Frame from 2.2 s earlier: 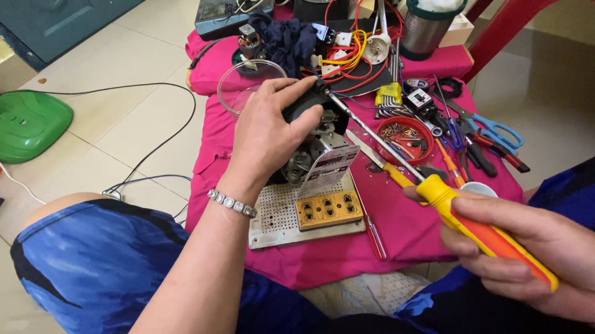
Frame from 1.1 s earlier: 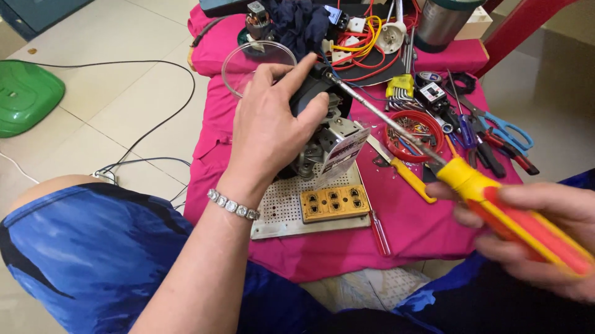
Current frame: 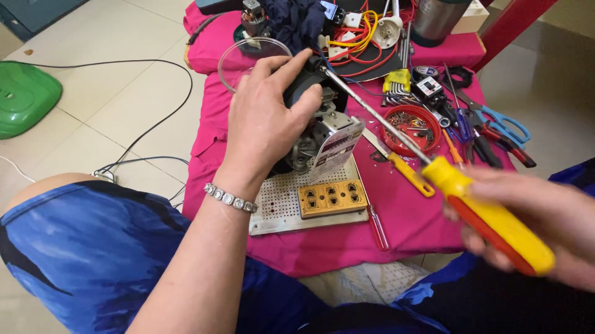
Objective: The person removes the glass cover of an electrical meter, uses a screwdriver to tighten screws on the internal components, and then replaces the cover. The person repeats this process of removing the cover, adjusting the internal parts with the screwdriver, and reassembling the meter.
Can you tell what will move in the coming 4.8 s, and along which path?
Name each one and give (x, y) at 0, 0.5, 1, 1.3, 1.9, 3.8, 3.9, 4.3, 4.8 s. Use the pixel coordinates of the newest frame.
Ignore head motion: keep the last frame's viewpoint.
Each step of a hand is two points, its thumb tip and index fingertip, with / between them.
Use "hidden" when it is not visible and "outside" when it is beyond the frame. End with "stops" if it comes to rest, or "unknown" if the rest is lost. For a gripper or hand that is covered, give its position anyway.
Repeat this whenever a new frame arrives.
yellow and red handled screwdriver: (437, 170) (446, 167) (454, 169) (454, 188) (461, 169) (454, 184) (453, 175) (449, 184) (451, 181)
black electrical meter body: (313, 116) (317, 117) (323, 118) (321, 124) (322, 125) (320, 124) stops
left hand: (314, 92)/(306, 55) (320, 93)/(312, 55) (328, 98)/(311, 51) (332, 101)/(325, 61) (331, 102)/(323, 64) (329, 100)/(320, 62) (327, 104)/(319, 66) (326, 102)/(318, 67) (325, 99)/(317, 63)
right hand: (474, 186)/(447, 172) (461, 202)/(450, 154) (465, 216)/(456, 152) (493, 203)/(471, 232) (473, 210)/(467, 150) (498, 200)/(435, 193) (466, 217)/(465, 169) (497, 201)/(445, 212) (503, 201)/(443, 194)

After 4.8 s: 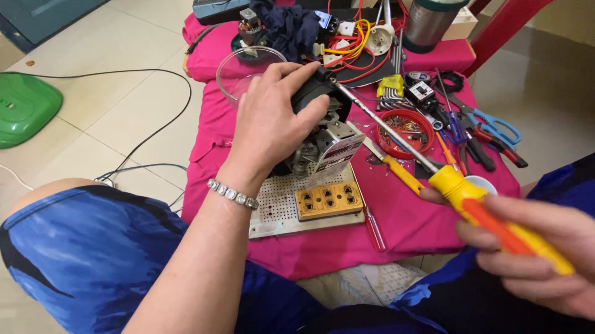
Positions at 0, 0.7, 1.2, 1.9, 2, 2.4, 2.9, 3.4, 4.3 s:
yellow and red handled screwdriver: (444, 179) (459, 163) (450, 164) (447, 171) (442, 173) (442, 175) (446, 171) (453, 163) (443, 178)
left hand: (321, 101)/(314, 67) (326, 101)/(317, 64) (318, 100)/(310, 66) (319, 99)/(309, 65) (318, 99)/(306, 57) (319, 97)/(310, 65) (317, 99)/(311, 65) (318, 98)/(309, 64) (324, 99)/(317, 65)
right hand: (495, 198)/(437, 192) (467, 204)/(471, 152) (460, 208)/(462, 154) (501, 186)/(431, 184) (496, 186)/(430, 183) (492, 189)/(460, 225) (492, 188)/(461, 216) (499, 180)/(449, 182) (464, 216)/(441, 197)

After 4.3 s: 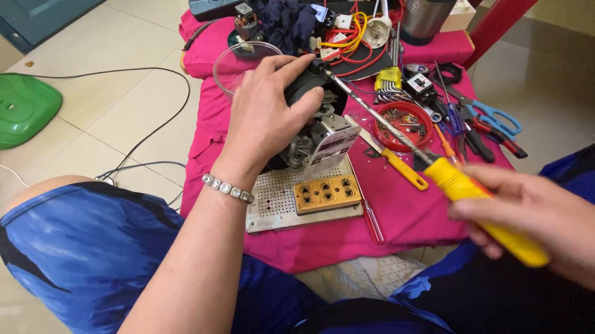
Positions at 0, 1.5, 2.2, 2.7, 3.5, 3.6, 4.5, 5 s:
yellow and red handled screwdriver: (438, 170) (454, 162) (441, 174) (440, 170) (437, 166) (437, 174) (436, 159) (440, 158)
right hand: (460, 208)/(437, 190) (462, 198)/(467, 152) (481, 190)/(433, 188) (474, 179)/(427, 191) (485, 182)/(437, 186) (483, 178)/(420, 180) (467, 189)/(441, 182) (457, 199)/(454, 145)

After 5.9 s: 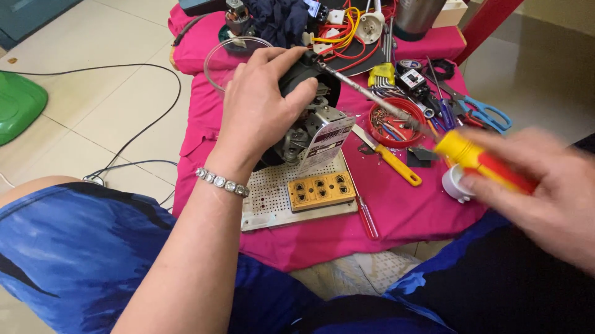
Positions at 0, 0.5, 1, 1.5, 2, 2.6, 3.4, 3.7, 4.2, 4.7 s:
yellow and red handled screwdriver: (447, 144) (427, 162) (439, 153) (448, 144) (454, 155) (439, 172) (451, 156) (464, 145) (453, 158) (444, 161)
left hand: (309, 85)/(300, 52) (309, 82)/(298, 50) (306, 84)/(295, 52) (307, 82)/(297, 50) (318, 87)/(308, 53) stops
right hand: (470, 187)/(466, 135) (463, 187)/(443, 209) (497, 160)/(435, 171) (479, 176)/(467, 137) (487, 167)/(461, 187) (463, 198)/(448, 208) (485, 176)/(463, 198) (483, 186)/(485, 146) (461, 187)/(477, 159) (460, 198)/(442, 172)

